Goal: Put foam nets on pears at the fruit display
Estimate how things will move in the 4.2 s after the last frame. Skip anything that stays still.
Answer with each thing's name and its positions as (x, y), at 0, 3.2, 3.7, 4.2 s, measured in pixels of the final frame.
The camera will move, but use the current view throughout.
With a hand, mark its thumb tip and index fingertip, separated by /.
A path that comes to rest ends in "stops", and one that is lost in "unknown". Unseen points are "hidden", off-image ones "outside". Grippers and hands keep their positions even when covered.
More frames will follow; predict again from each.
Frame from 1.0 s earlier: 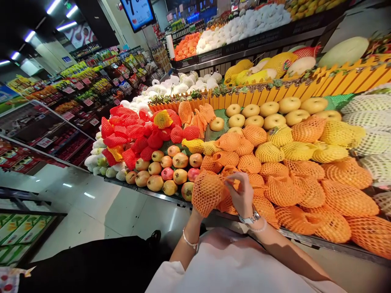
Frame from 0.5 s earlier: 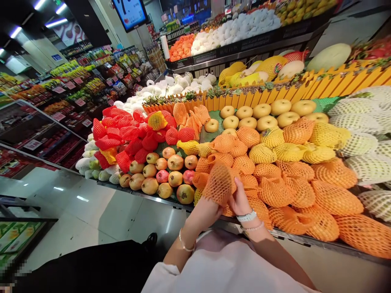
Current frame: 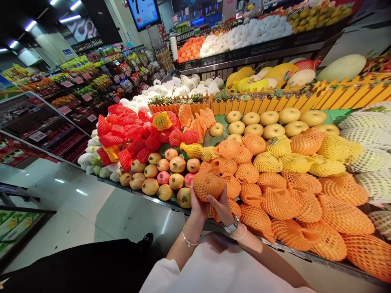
yellow foam net: hidden outside outside (304, 233)
right hand: (208, 193)/(218, 174) outside unknown

